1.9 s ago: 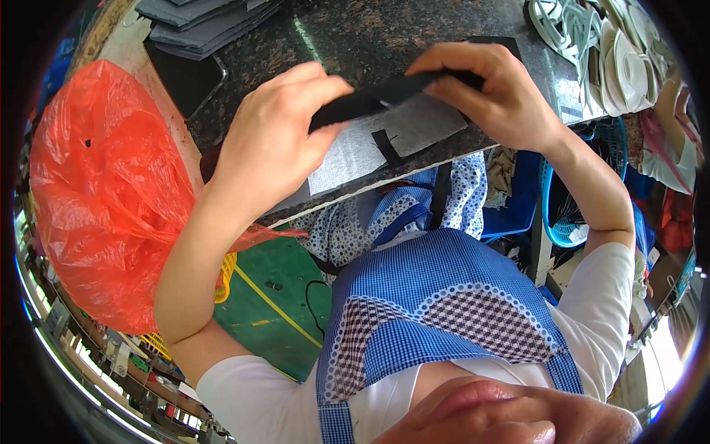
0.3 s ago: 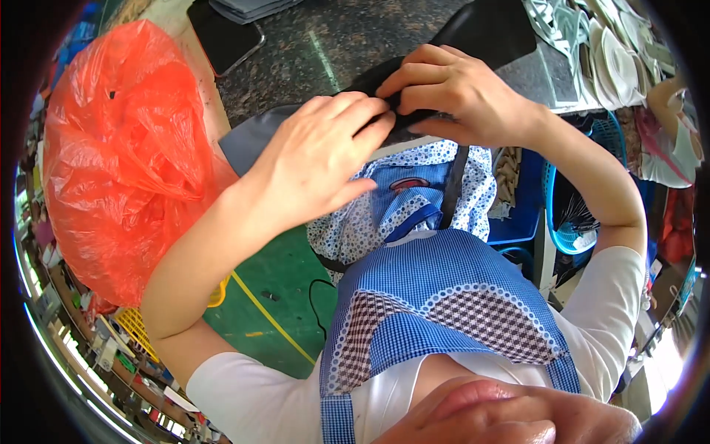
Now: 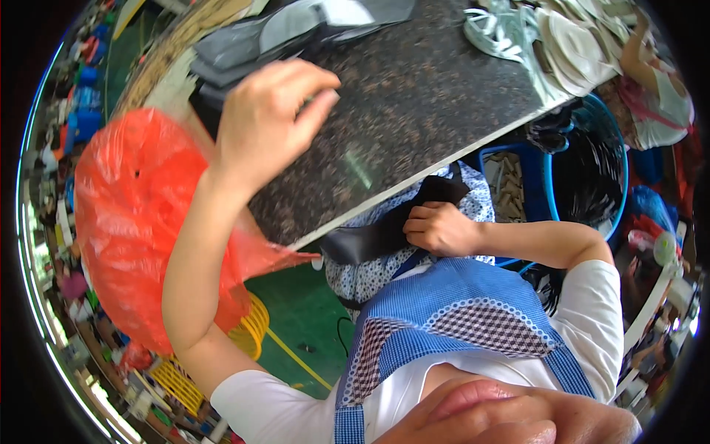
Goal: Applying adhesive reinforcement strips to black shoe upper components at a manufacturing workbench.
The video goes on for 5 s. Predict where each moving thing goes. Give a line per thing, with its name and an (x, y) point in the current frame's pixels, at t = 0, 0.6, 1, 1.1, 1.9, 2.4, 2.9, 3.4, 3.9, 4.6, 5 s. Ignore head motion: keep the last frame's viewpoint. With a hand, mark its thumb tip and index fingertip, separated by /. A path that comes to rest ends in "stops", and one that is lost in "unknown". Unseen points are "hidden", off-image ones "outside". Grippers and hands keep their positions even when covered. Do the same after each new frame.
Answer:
black shoe upper with grey lining: (390, 228) (404, 219) stops
black shoe upper with grey lining: (311, 22) (321, 25) (347, 140) (346, 141) (354, 148) (354, 148) (354, 148) (340, 139) (370, 152) (363, 166) (364, 160)
pale blue reinforcement strip: hidden hidden hidden hidden (550, 25) (570, 34) (664, 118) (607, 108) (353, 204) (356, 169) (362, 152)
tangled bundle of pale blue strips: (501, 31) (501, 31) (501, 31) (501, 31) (514, 18) (508, 31) (500, 34) (488, 30) stops
left hand: (330, 99)/(326, 85) (268, 43)/(295, 19) (356, 193)/(364, 176) (357, 190)/(366, 171) (532, 51)/(500, 53) (512, 28)/(484, 24) (491, 26)/(478, 10) (336, 217)/(344, 204) (347, 248)/(330, 227) (343, 241)/(331, 216) (389, 217)/(372, 169)
right hand: (420, 249)/(413, 239) (500, 5)/outside outside unknown

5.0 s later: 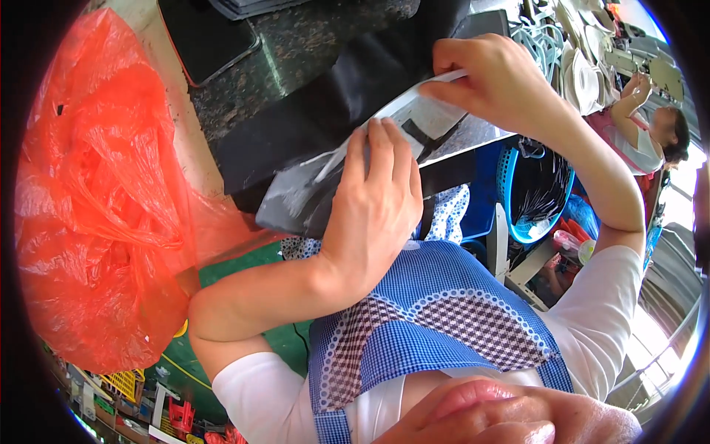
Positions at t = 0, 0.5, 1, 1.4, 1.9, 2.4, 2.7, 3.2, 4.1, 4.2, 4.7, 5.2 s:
black shoe upper with grey lining: (372, 117) (364, 106) (355, 97) (376, 104) (352, 133) (354, 126) (364, 131) (378, 131) (373, 131) (373, 134) (373, 139) (375, 143)
pale blue reinforcement strip: (388, 109) (371, 109) (351, 122) (399, 96) hidden hidden hidden (319, 133) (306, 134) (304, 135) hidden hidden
left hand: (400, 189)/(402, 133) (390, 157)/(392, 121) (427, 155)/(427, 89) (402, 73)/(400, 18) (430, 141)/(422, 141) (395, 129)/(400, 131) (342, 145)/(356, 121) (291, 156)/(285, 178) (269, 144)/(232, 129) (265, 136)/(207, 97) (257, 170)/(283, 138) (250, 218)/(277, 161)
right hand: (429, 86)/(446, 72) (456, 80)/(460, 82) (448, 65)/(464, 61) (453, 110)/(450, 69) (457, 63)/(455, 59) (452, 131)/(439, 108) (436, 137)/(417, 116) (344, 124)/(354, 110) (344, 130)/(347, 115) (352, 135)/(343, 116) (385, 166)/(338, 139) (432, 171)/(424, 155)

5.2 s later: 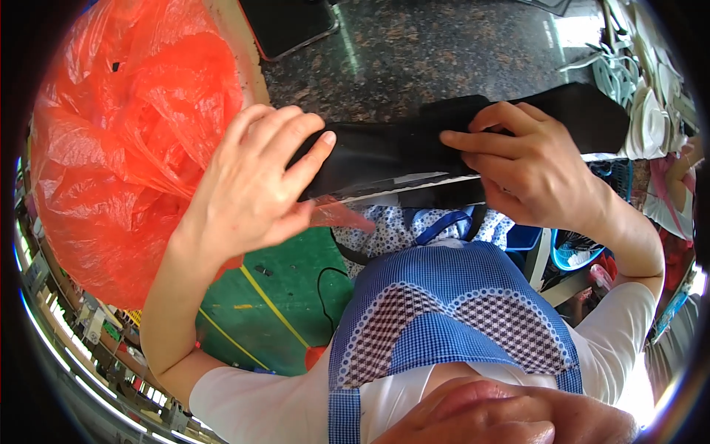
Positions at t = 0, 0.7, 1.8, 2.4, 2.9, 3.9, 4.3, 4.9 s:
black shoe upper with grey lining: (438, 139) (428, 184) (462, 189) stops
black shoe upper with grey lining: hidden outside (452, 110) (446, 113) (430, 120) (448, 99) (449, 103) (451, 95)
pale blue reinforcement strip: hidden hidden (656, 65) (427, 152) (432, 137) (453, 110) (445, 110) (441, 108)
left hand: (304, 192)/(339, 142) outside (431, 175)/(457, 159) (393, 205)/(395, 170) (384, 191)/(401, 159) (448, 157)/(461, 129) (458, 157)/(477, 116) (502, 158)/(506, 87)
right hand: (489, 179)/(484, 161) (442, 224)/(443, 210) unknown

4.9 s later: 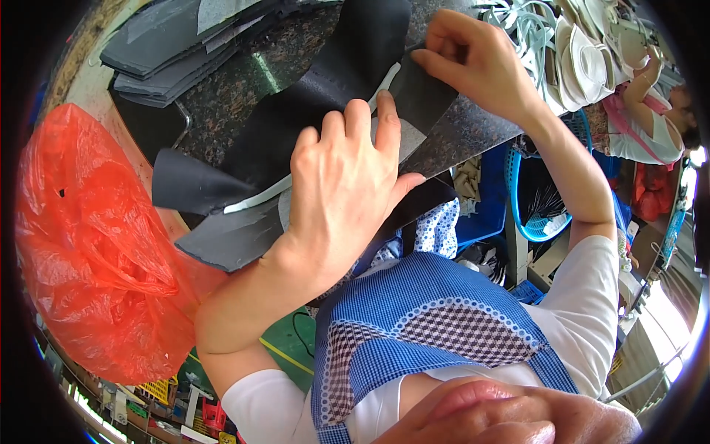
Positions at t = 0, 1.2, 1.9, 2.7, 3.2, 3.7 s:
black shoe upper with grey lining: (316, 139) (338, 170) (328, 180) (336, 179) (358, 225) (381, 217)
black shoe upper with grey lining: (205, 17) (205, 17) (205, 17) (205, 17) (205, 17) outside
left hand: (406, 175)/(383, 101) (369, 177)/(365, 179) (255, 207)/(252, 198) (230, 258)/(238, 221) (266, 99)/(264, 71) outside
right hand: (420, 67)/(433, 57) (449, 117)/(424, 95) (378, 184)/(352, 145) (351, 214)/(290, 213) (389, 254)/(396, 246) (530, 23)/(519, 6)

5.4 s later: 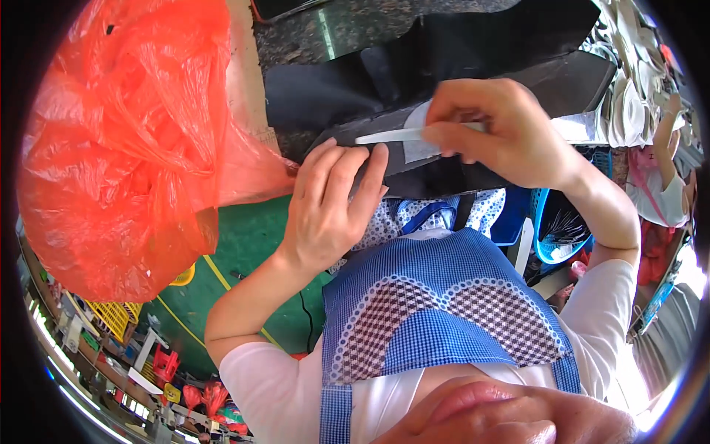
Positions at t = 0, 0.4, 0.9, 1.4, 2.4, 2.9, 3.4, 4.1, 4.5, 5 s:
black shoe upper with grey lining: (427, 100) (417, 93) (418, 90) (421, 83) (460, 95) (423, 115) (439, 108) (424, 120) (427, 124) (426, 116)
pale blue reinforcement strip: (416, 133) (398, 119) (426, 101) (425, 88) (488, 76) (458, 86) (422, 98) (359, 119) hidden hidden
left hand: (376, 184)/(381, 152) (365, 177)/(386, 148) (391, 165)/(398, 116) (428, 138)/(438, 104) (443, 94)/(438, 85) (460, 137)/(457, 130) (396, 93)/(401, 74) (329, 121)/(332, 101) (302, 153)/(334, 123) (352, 191)/(381, 122)
right hand: (439, 130)/(439, 130) (403, 122)/(418, 114) (457, 89)/(478, 85) (505, 77)/(513, 71) (520, 98)/(512, 73) (513, 88)/(508, 65) (496, 90)/(484, 85) (419, 128)/(399, 100) (434, 151)/(386, 123) (480, 151)/(467, 138)

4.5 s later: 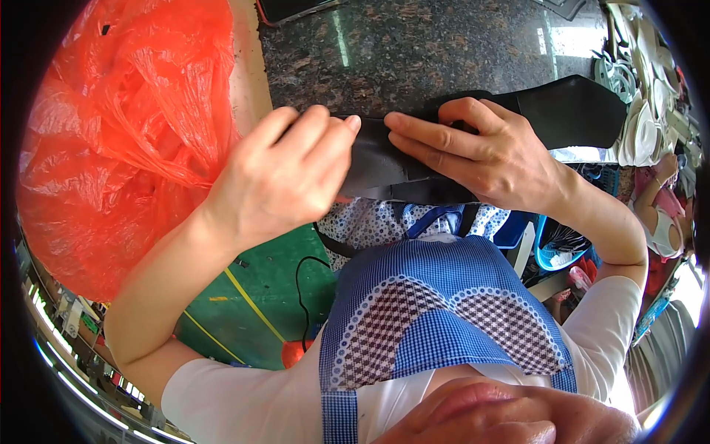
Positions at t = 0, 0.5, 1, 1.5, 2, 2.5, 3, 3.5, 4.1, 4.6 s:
black shoe upper with grey lining: (444, 139) (443, 130) (438, 188) (456, 189) stops
black shoe upper with grey lining: outside outside outside outside outside (469, 64) (454, 76) (451, 117) (436, 124) (444, 115)
pale blue reinforcement strip: hidden hidden hidden hidden (657, 92) (623, 156) (630, 145) (426, 153) (433, 137) (441, 122)
left hand: (313, 158)/(348, 129) (362, 199)/(397, 133) (484, 38)/(500, 17) outside outside (456, 131)/(465, 121) (355, 134)/(368, 112) (392, 206)/(393, 168) (368, 183)/(390, 160) (443, 187)/(454, 147)
right hand: (448, 164)/(402, 133) (494, 168)/(483, 154) (445, 229)/(447, 218) (635, 77)/(638, 69) (674, 94)/(660, 80) (648, 133)/(643, 110) (648, 149)/(617, 163) (434, 156)/(441, 158) (463, 145)/(475, 145) (494, 111)/(512, 107)

